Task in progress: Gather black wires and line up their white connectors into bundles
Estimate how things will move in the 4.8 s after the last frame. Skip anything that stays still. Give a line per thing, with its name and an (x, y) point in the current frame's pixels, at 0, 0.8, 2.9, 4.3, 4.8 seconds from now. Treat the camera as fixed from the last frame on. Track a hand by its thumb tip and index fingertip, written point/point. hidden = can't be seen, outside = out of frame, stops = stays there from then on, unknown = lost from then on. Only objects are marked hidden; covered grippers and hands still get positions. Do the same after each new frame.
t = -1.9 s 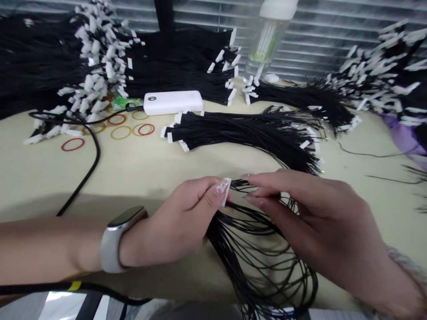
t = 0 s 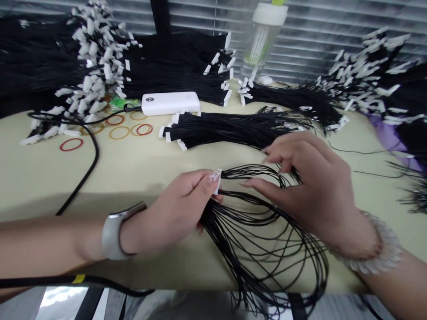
looped black wire bundle with white connectors: (254, 227) (248, 210) (249, 217) (246, 219) (246, 235)
left hand: (220, 175)/(218, 200) (215, 165)/(215, 186) (215, 172)/(219, 198) (215, 171)/(216, 198) (226, 185)/(221, 215)
right hand: (248, 181)/(265, 162) (245, 220)/(244, 228) unknown

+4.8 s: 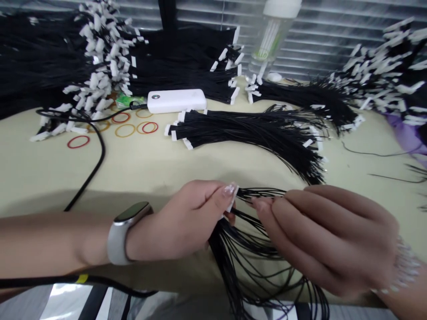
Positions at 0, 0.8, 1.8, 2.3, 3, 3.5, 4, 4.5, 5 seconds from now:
looped black wire bundle with white connectors: (257, 242) (261, 219) (260, 219) (263, 225) (264, 230) (262, 231) (261, 229) (259, 231) (259, 233)
left hand: (236, 187)/(229, 219) (224, 165)/(226, 189) (229, 172)/(227, 196) (227, 175)/(227, 198) (230, 179)/(228, 203) (230, 177)/(227, 202) (229, 176)/(227, 202) (230, 178)/(227, 204) (233, 181)/(228, 206)
right hand: (277, 230)/(262, 222) (284, 226)/(309, 229) (254, 231)/(254, 245) unknown

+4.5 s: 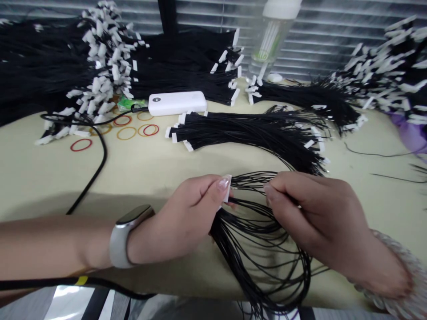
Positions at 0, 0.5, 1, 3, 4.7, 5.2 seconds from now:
looped black wire bundle with white connectors: (259, 234) (259, 236) (257, 239) (259, 219) (264, 228) (261, 231)
left hand: (230, 180)/(226, 206) (232, 183)/(228, 209) (234, 189)/(221, 214) (223, 172)/(224, 193) (226, 178)/(227, 201) (222, 178)/(224, 199)
right hand: (272, 196)/(281, 210) (269, 198)/(288, 216) (257, 205)/(255, 212) (254, 230)/(246, 243) (409, 100)/(377, 83) (271, 197)/(269, 199)

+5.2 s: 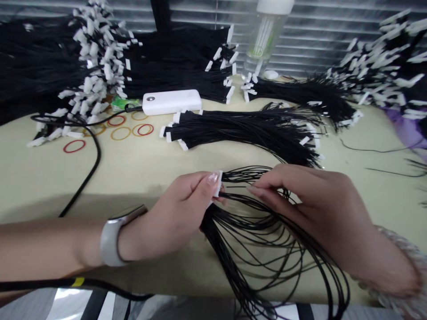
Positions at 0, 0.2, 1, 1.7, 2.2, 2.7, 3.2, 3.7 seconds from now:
looped black wire bundle with white connectors: (254, 229) (254, 229) (251, 240) (255, 230) (253, 215) (253, 216) (250, 218) (254, 217)
left hand: (215, 177)/(218, 197) (215, 177)/(219, 197) (227, 186)/(216, 216) (221, 176)/(220, 203) (213, 166)/(220, 188) (210, 166)/(217, 188) (209, 166)/(219, 190) (211, 165)/(219, 184)
right hand: (264, 195)/(262, 196) (268, 195)/(264, 197) (267, 217)/(263, 220) (258, 213)/(279, 195) (300, 179)/(285, 168) (371, 173)/(294, 190) (291, 214)/(288, 183) (312, 163)/(297, 182)

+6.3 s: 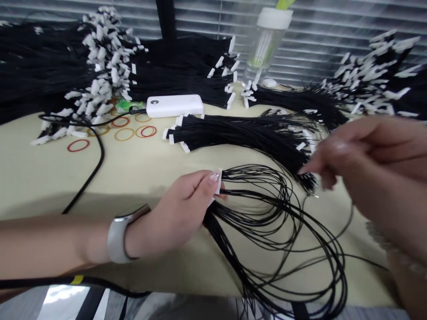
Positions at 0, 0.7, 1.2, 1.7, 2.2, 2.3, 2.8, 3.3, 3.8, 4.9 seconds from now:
looped black wire bundle with white connectors: (259, 227) (249, 238) (249, 239) (248, 244) (244, 246) (245, 242) (253, 231) (251, 215) (258, 222) (256, 227)
left hand: (220, 174)/(218, 198) (227, 185)/(222, 209) (228, 187)/(222, 210) (229, 195)/(218, 218) (230, 191)/(222, 214) (228, 187)/(223, 210) (218, 176)/(218, 201) (216, 165)/(220, 187) (222, 174)/(220, 195) (221, 178)/(221, 200)
right hand: (304, 164)/(303, 163) (256, 196)/(257, 201) (255, 200)/(255, 205) (250, 207)/(248, 212) (250, 206)/(242, 207) (250, 200)/(245, 204) (254, 192)/(265, 188) (257, 248)/(275, 260) (231, 227)/(250, 247) (395, 102)/(387, 80)

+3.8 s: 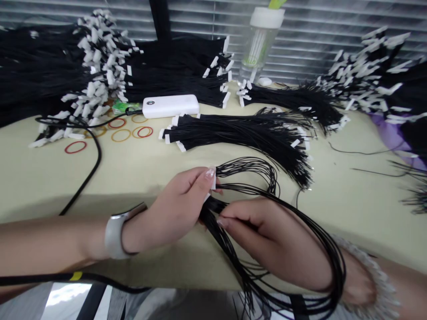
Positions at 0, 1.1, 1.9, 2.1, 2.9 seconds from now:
looped black wire bundle with white connectors: (250, 216) (249, 221) (242, 226) (241, 228) (241, 236)
left hand: (215, 170)/(214, 192) (214, 174)/(215, 197) (216, 175)/(213, 201) (218, 176)/(209, 202) (221, 186)/(211, 214)
right hand: (224, 222)/(242, 241) (377, 97)/(370, 76) (252, 198)/(246, 195) (253, 203)/(246, 201) (249, 215)/(244, 211)

